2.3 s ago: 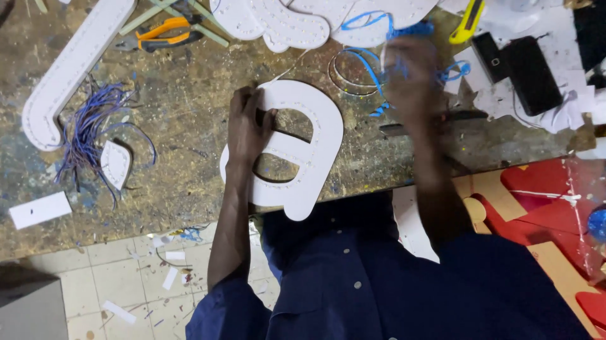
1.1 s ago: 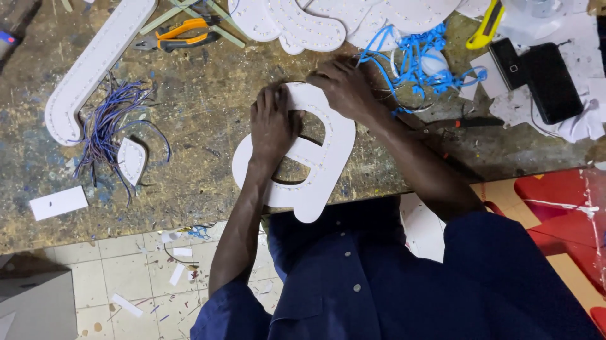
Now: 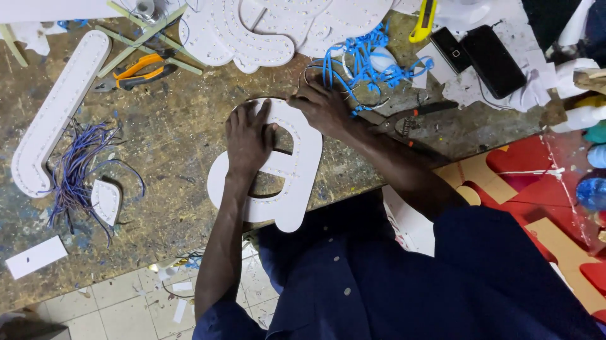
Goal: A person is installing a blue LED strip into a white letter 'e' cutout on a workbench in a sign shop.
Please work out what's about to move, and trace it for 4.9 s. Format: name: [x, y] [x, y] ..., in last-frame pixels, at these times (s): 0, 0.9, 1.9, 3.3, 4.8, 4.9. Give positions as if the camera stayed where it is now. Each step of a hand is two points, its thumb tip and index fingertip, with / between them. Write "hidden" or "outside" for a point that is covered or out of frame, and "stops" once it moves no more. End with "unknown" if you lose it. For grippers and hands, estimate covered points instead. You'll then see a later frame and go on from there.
white letter cutout: [271, 163] [270, 161] [286, 162] [275, 170] [258, 164] [260, 160]
left hand: [276, 125]/[268, 101] [282, 127]/[284, 100] [276, 133]/[271, 107] [276, 142]/[248, 114] [243, 140]/[232, 117] [240, 139]/[225, 118]
right hand: [297, 103]/[292, 106] [300, 107]/[293, 109] [299, 108]/[293, 111] [266, 113]/[267, 116] [302, 111]/[291, 101] [330, 84]/[322, 82]

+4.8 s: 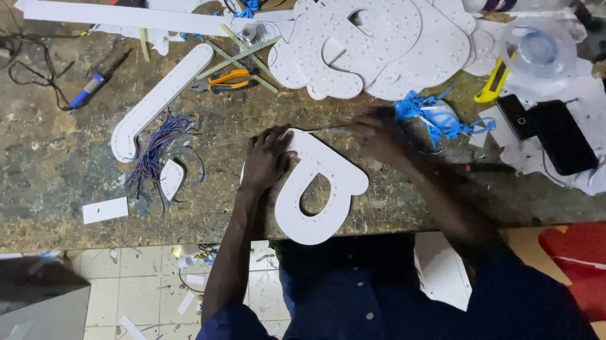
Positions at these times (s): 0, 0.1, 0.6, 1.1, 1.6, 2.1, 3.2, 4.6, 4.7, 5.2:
white letter cutout: [303, 179] [306, 176] [302, 178] [297, 178] [297, 180] [299, 180] [281, 177] [280, 180] [282, 181] [286, 188]
tangled blue and white strip: [426, 117] [428, 118] [422, 120] [412, 118] [411, 118] [414, 122] [415, 123] [425, 126] [439, 127] [426, 124]
left hand: [296, 155]/[292, 133] [294, 153]/[286, 133] [295, 159]/[291, 135] [297, 150]/[287, 132] [296, 150]/[291, 133] [297, 151]/[289, 133] [298, 153]/[292, 134] [294, 167]/[288, 141] [293, 166]/[284, 141] [301, 175]/[301, 145]
right hand: [354, 142]/[346, 131] [386, 124]/[379, 120] [320, 132]/[310, 129] [311, 139]/[303, 136] [311, 142]/[306, 143] [322, 148]/[320, 148] [343, 148]/[330, 147] [420, 146]/[413, 126] [458, 130]/[455, 116] [331, 131]/[323, 131]

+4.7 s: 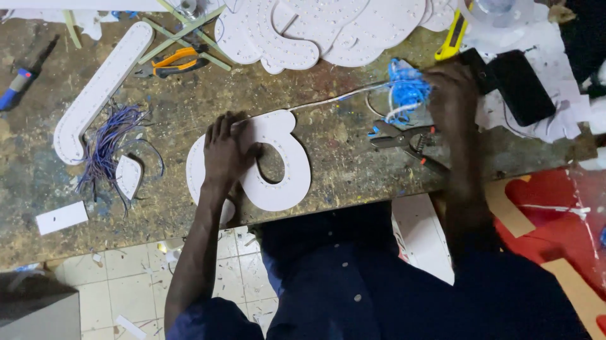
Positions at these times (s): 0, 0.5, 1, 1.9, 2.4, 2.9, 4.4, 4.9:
white letter cutout: [250, 164] [255, 171] [258, 174] [311, 165] [311, 163] [311, 164] [313, 162] [316, 164]
tangled blue and white strip: [404, 90] [389, 88] [383, 90] [390, 94] [390, 92] [390, 95] [388, 92] [394, 94]
left hand: [260, 147]/[246, 122] [269, 156]/[265, 125] [269, 155]/[263, 121] [271, 119]/[272, 104] [274, 112]/[278, 107] [275, 110]/[273, 106] [282, 121]/[282, 122] [285, 121]/[273, 98]
right hand: [423, 91]/[419, 76] [294, 106]/[285, 106] [285, 122]/[280, 120] [278, 114]/[278, 113] [288, 130]/[280, 124] [297, 133]/[290, 128] [294, 111]/[291, 106] [297, 110]/[294, 108]

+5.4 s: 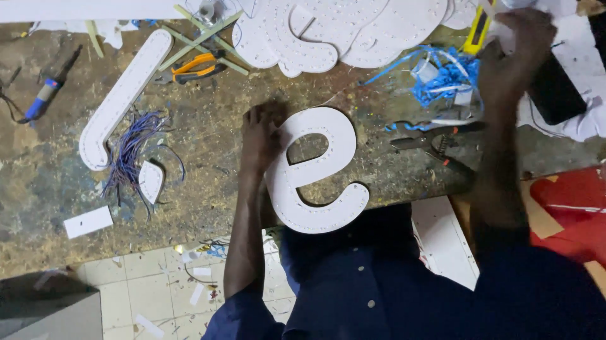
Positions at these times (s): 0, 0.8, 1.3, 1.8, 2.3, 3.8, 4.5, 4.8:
white letter cutout: [313, 170] [313, 167] [312, 168] [315, 170] [315, 170] [336, 163] stops
left hand: [278, 133]/[279, 117] [300, 110]/[296, 111] [300, 109]/[295, 111] [304, 110]/[308, 110] [304, 113]/[302, 107] [308, 141]/[296, 118] [319, 137]/[308, 108] [325, 140]/[307, 110]
right hand: [494, 33]/[503, 18] [305, 101]/[309, 103] [308, 103]/[310, 99] [313, 108]/[322, 99] [328, 109]/[329, 111] [323, 105]/[326, 111] [318, 101]/[316, 105] [321, 107]/[319, 108]

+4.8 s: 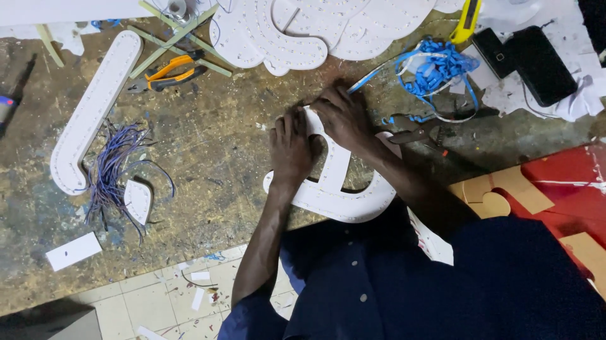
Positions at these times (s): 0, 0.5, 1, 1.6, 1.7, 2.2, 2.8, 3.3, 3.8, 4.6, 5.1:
white letter cutout: [334, 167] [336, 167] [335, 165] [329, 165] [330, 164] [321, 148] [307, 148] stops
tangled blue and white strip: [433, 73] [436, 77] [438, 74] [435, 73] [433, 71] [424, 74] [415, 58] stops
left hand: [321, 141]/[300, 111] [320, 137]/[305, 108] [318, 140]/[315, 111] [308, 141]/[308, 111] [310, 142]/[320, 109] [283, 142]/[270, 121] [278, 150]/[259, 121] [278, 148]/[261, 121] [279, 149]/[268, 122] [279, 149]/[267, 122] [282, 150]/[275, 121]
right hand: [316, 108]/[314, 110] [336, 112]/[327, 121] [335, 115]/[328, 114] [326, 123]/[323, 122] [327, 126]/[321, 121] [345, 93]/[336, 87] [285, 118]/[265, 113] [282, 121]/[283, 127] [293, 125]/[292, 126] [295, 129]/[288, 133] [308, 132]/[308, 134]

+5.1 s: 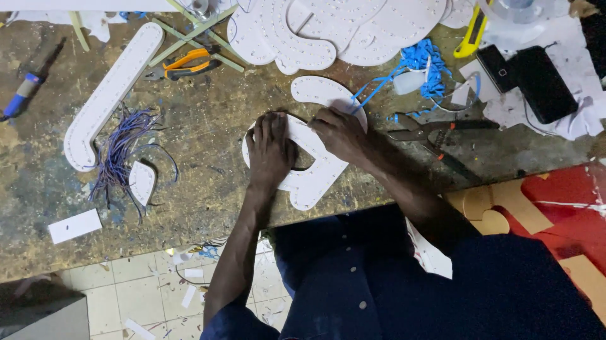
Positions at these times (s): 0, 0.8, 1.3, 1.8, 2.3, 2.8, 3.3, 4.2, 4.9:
white letter cutout: [309, 142] [307, 141] [308, 141] [298, 140] [290, 145] [290, 145] [281, 150] stops
tangled blue and white strip: [421, 68] [421, 67] [421, 71] [417, 69] [413, 74] [404, 76] [405, 79] [399, 79] [400, 84]
left hand: [288, 144]/[285, 115] [298, 148]/[298, 122] [302, 153]/[307, 129] [291, 154]/[298, 124] [296, 158]/[297, 138] [292, 158]/[297, 138] [286, 163]/[280, 143] [300, 153]/[305, 131] [307, 125]/[298, 128]
right hand: [314, 128]/[314, 130] [321, 137]/[313, 136] [339, 146]/[329, 143] [409, 127]/[389, 114] [319, 137]/[319, 140] [327, 149]/[321, 149] [331, 139]/[320, 138] [319, 148]/[308, 136] [319, 152]/[314, 148]

